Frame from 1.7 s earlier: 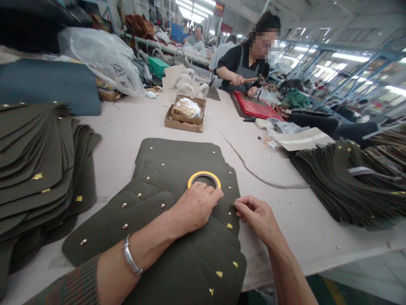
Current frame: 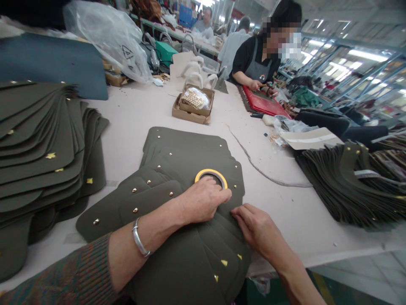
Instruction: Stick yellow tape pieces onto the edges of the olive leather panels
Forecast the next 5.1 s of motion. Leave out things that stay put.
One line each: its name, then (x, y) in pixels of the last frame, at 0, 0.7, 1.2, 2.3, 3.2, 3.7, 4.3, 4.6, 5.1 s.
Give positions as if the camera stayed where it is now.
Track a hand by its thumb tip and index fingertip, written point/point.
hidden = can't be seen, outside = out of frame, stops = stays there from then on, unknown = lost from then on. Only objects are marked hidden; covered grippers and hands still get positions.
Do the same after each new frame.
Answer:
yellow tape roll: (211, 180) (216, 182) (215, 180) (208, 178) (209, 175) (216, 177) (214, 174) (217, 176) (210, 171)
left hand: (218, 202)/(223, 203) (227, 201)/(240, 186) (226, 197)/(227, 199) (219, 194)/(220, 196) (220, 192)/(223, 192) (228, 195)/(238, 182) (227, 188)/(225, 192) (229, 191)/(227, 195) (220, 189)/(220, 190)
right hand: (237, 214)/(231, 217) (241, 202)/(236, 195) (238, 201)/(232, 202) (235, 185)/(234, 188) (234, 198)/(232, 204) (237, 197)/(229, 194) (233, 188)/(231, 193) (240, 180)/(239, 184) (238, 186)/(237, 192)

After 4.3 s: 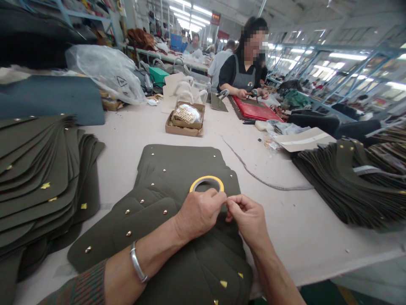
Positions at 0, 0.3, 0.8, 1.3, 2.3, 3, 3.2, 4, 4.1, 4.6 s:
yellow tape roll: (207, 187) (210, 189) (204, 183) (203, 187) (207, 188) (208, 185) (205, 184) (199, 186) stops
left hand: (220, 201)/(220, 205) (223, 203)/(222, 207) (215, 202)/(216, 203) (214, 202)/(216, 203) (220, 202)/(228, 185) (222, 199)/(222, 203) (219, 199)/(218, 202) (211, 200)/(213, 203) stops
right hand: (227, 200)/(226, 206) (234, 191)/(233, 195) (234, 197)/(235, 202) (242, 199)/(241, 199) (230, 204)/(224, 198) (230, 194)/(229, 199) (237, 189)/(238, 193) (236, 189)/(237, 187) (236, 191)/(235, 193) (232, 195)/(231, 200)

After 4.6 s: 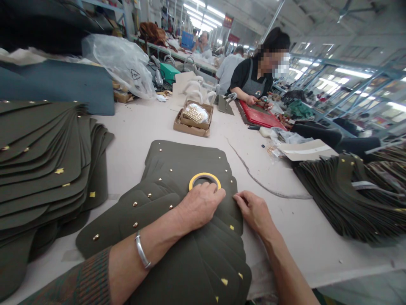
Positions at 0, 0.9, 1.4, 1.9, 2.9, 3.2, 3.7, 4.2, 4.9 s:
yellow tape roll: (205, 184) (211, 185) (212, 187) (208, 180) (200, 182) (200, 182) (202, 182) (213, 187) (211, 187)
left hand: (218, 199)/(218, 201) (223, 201)/(228, 196) (225, 203)/(222, 207) (216, 196)/(218, 196) (211, 200)/(212, 201) (212, 201)/(212, 201) (216, 196)/(216, 198) (224, 203)/(234, 186) (225, 203)/(224, 207)
right hand: (236, 197)/(234, 202) (231, 202)/(226, 203) (233, 194)/(233, 198) (238, 191)/(237, 194) (237, 206)/(236, 198) (238, 213)/(232, 212) (233, 207)/(232, 211) (239, 207)/(235, 199) (231, 200)/(230, 203)

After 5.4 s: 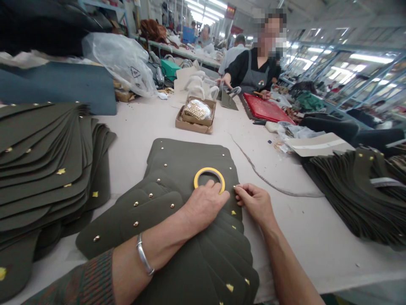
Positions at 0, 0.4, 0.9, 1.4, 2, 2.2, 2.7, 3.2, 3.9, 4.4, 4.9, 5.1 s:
yellow tape roll: (209, 181) (208, 182) (206, 183) (204, 179) (210, 183) (209, 181) (202, 175) (201, 173) (199, 176) (206, 176) (208, 179) (207, 180)
left hand: (221, 199)/(220, 201) (220, 199)/(219, 201) (219, 199)/(219, 202) (215, 193)/(217, 196) (223, 197)/(232, 184) (222, 195)/(226, 192) (217, 186)/(216, 188) (212, 187)/(213, 188) (210, 190)/(213, 191) (219, 189)/(223, 186) (219, 193)/(226, 185) (221, 191)/(221, 194)
right hand: (235, 187)/(235, 191) (233, 186)/(232, 185) (236, 190)/(231, 189) (236, 197)/(230, 197) (231, 198)/(223, 196) (231, 198)/(225, 198) (232, 181)/(232, 183) (228, 179)/(226, 179) (228, 179)/(225, 181) (237, 188)/(233, 181) (229, 194)/(223, 195) (229, 195)/(225, 197)

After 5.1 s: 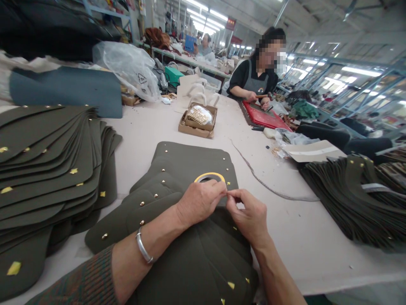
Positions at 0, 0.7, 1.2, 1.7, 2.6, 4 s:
left hand: (223, 192)/(223, 195) (218, 199)/(220, 199) (217, 201)/(220, 201) (217, 200)/(219, 201) (217, 193)/(219, 195) (223, 193)/(224, 194)
right hand: (231, 196)/(227, 198) (233, 197)/(233, 201) (231, 206)/(227, 211) (232, 209)/(229, 208) (238, 194)/(231, 189) (233, 195)/(227, 197)

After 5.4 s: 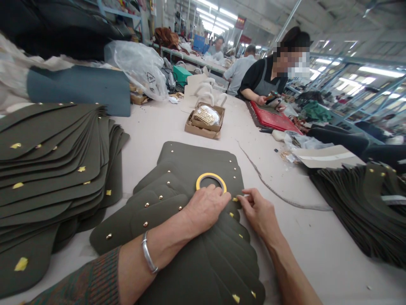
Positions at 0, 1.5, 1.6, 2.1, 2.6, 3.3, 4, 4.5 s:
yellow tape roll: (211, 186) (216, 183) (216, 183) (222, 184) (213, 184) (213, 181) stops
left hand: (222, 201)/(223, 203) (227, 197)/(237, 184) (226, 197)/(234, 190) (233, 196)/(232, 199) (225, 202)/(226, 201) (227, 197)/(228, 196) (226, 193)/(230, 193) (227, 195)/(232, 189)
right hand: (241, 199)/(240, 195) (236, 199)/(230, 196) (236, 198)/(231, 198) (242, 189)/(242, 193) (238, 190)/(235, 194) (238, 192)/(234, 191) (239, 195)/(233, 194) (237, 196)/(232, 196)

